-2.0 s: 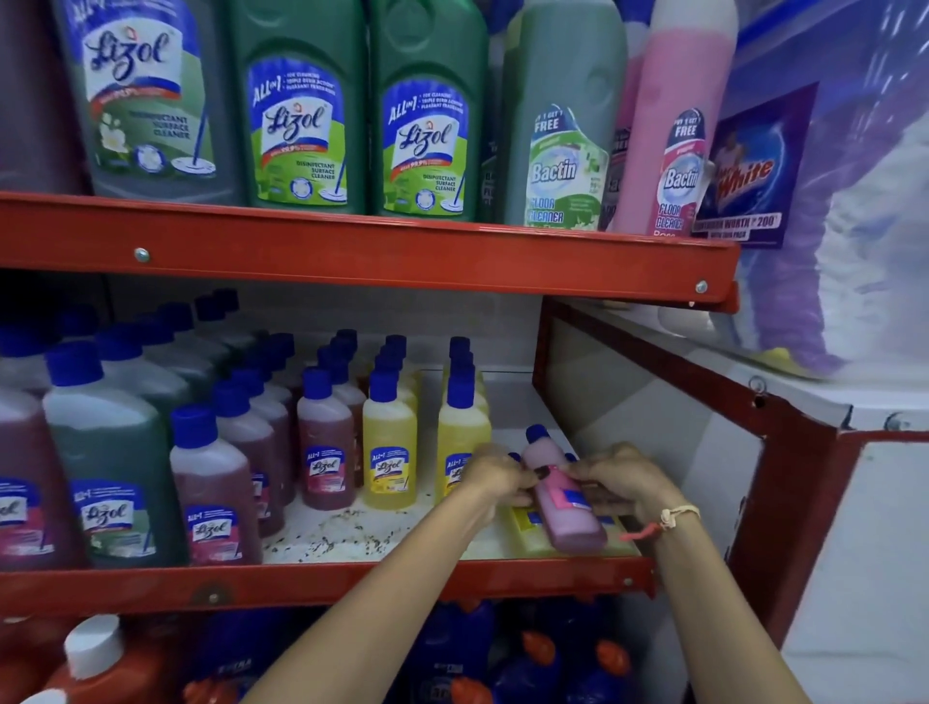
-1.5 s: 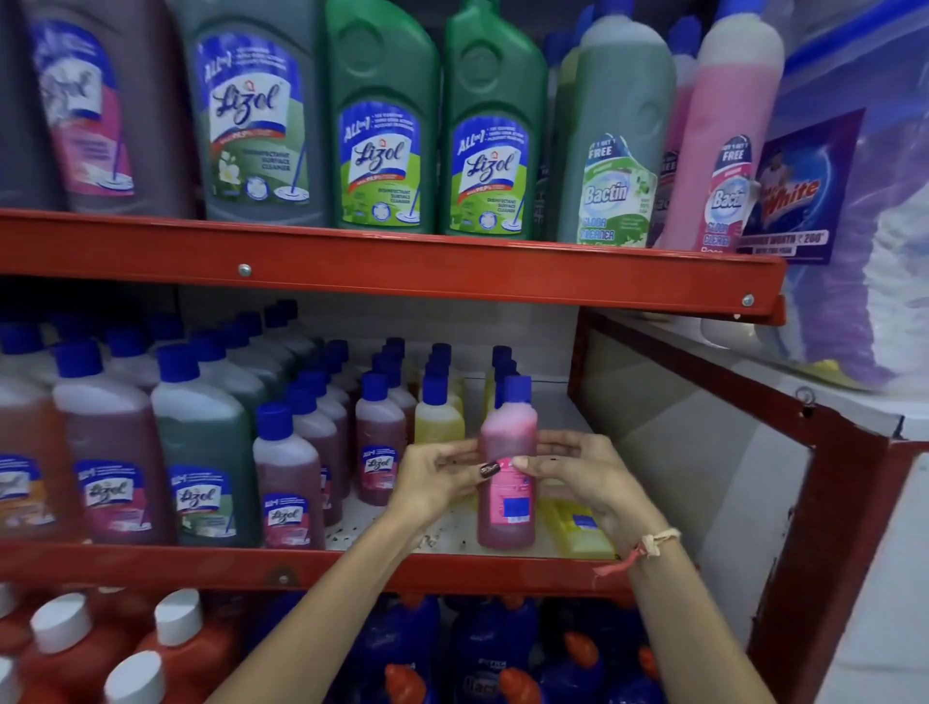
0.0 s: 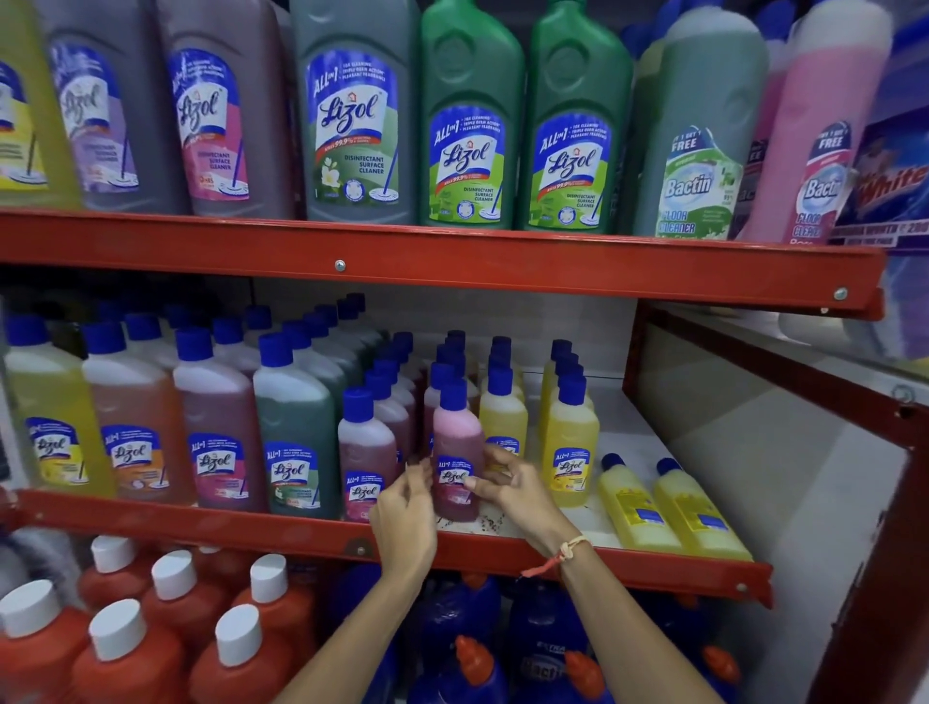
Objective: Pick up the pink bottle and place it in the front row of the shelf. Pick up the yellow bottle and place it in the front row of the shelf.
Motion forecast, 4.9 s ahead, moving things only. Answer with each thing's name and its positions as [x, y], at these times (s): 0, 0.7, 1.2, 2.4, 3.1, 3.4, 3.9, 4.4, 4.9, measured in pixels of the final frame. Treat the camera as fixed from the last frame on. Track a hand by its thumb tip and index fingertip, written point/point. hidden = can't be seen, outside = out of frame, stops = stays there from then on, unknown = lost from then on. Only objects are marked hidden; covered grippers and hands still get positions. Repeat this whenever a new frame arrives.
small yellow Lizol bottle: [633, 508] [633, 508] [638, 491] [618, 479] [517, 459] stops
small yellow Lizol bottle: [697, 514] [697, 514] [697, 514] [697, 514] [697, 514] [697, 514] [688, 511] [620, 468] [593, 474]
left hand: [418, 462]/[441, 458] [532, 495]/[542, 488] [649, 525]/[617, 500] [572, 512]/[588, 478] [501, 497]/[499, 458] [505, 492]/[502, 491] [677, 526]/[660, 518] [602, 504]/[592, 459] [572, 503]/[564, 478]
right hand: [465, 487]/[472, 451] [613, 468]/[597, 464] [666, 501]/[668, 503] [608, 499]/[621, 477] [513, 469]/[530, 443] [540, 473]/[550, 457] [685, 517]/[701, 522] [620, 495]/[634, 462] [589, 496]/[610, 468]

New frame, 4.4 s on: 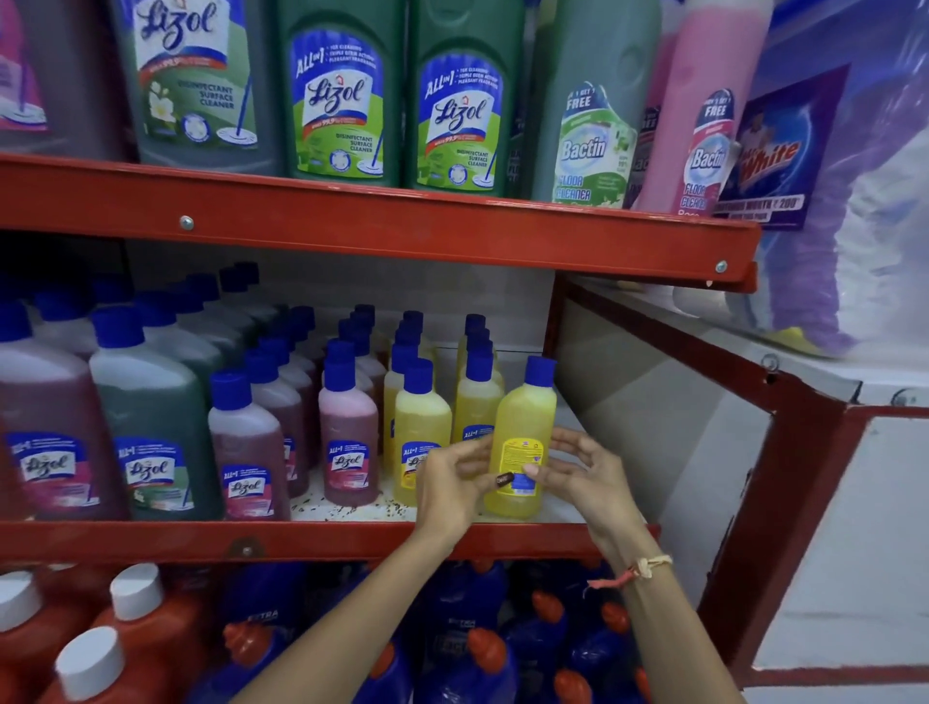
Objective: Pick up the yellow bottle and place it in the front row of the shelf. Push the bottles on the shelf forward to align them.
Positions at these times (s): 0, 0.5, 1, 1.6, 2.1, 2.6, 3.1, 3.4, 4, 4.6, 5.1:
small pink Lizol bottle: [347, 440] [347, 440] [347, 440] [347, 440] [342, 440] [321, 455] stops
small yellow Lizol bottle: [421, 435] [421, 435] [421, 435] [421, 435] [421, 435] [421, 435] [421, 435] [420, 441] [395, 460] stops
small yellow Lizol bottle: [521, 444] [495, 452] [497, 448] stops
left hand: [507, 481]/[498, 436] [477, 482]/[470, 457] [464, 480]/[471, 446] [360, 492]/[368, 460] [301, 460]/[325, 439] [280, 487]/[314, 470] [303, 545]/[325, 507] [395, 468]/[401, 445] [373, 517]/[372, 471] [378, 509]/[375, 471] [460, 485]/[464, 457]
right hand: [524, 471]/[539, 436] [493, 474]/[516, 443] [500, 457]/[507, 430] [489, 461]/[485, 443] [383, 433]/[334, 458] [370, 459]/[334, 483] [414, 465]/[378, 488] [456, 451]/[423, 463] [437, 468]/[392, 486] [436, 465]/[393, 495] [540, 469]/[511, 468]

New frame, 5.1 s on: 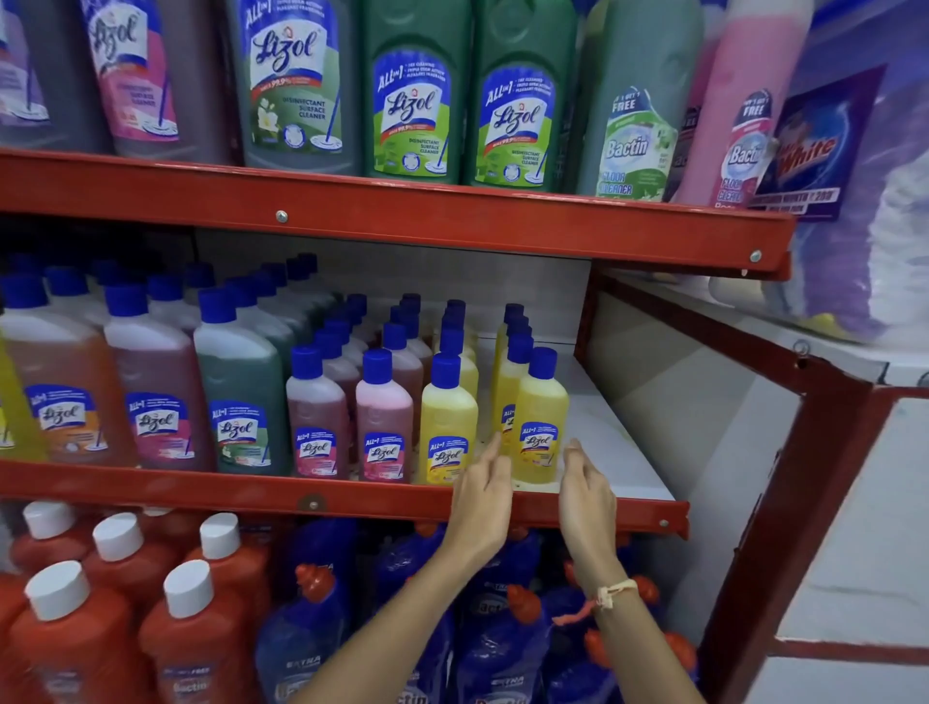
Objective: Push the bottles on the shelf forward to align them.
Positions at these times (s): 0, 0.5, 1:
small yellow Lizol bottle: [539, 422] [524, 427] [520, 433]
right hand: [577, 442]/[548, 442] [558, 446]/[526, 474] [552, 448]/[528, 496]

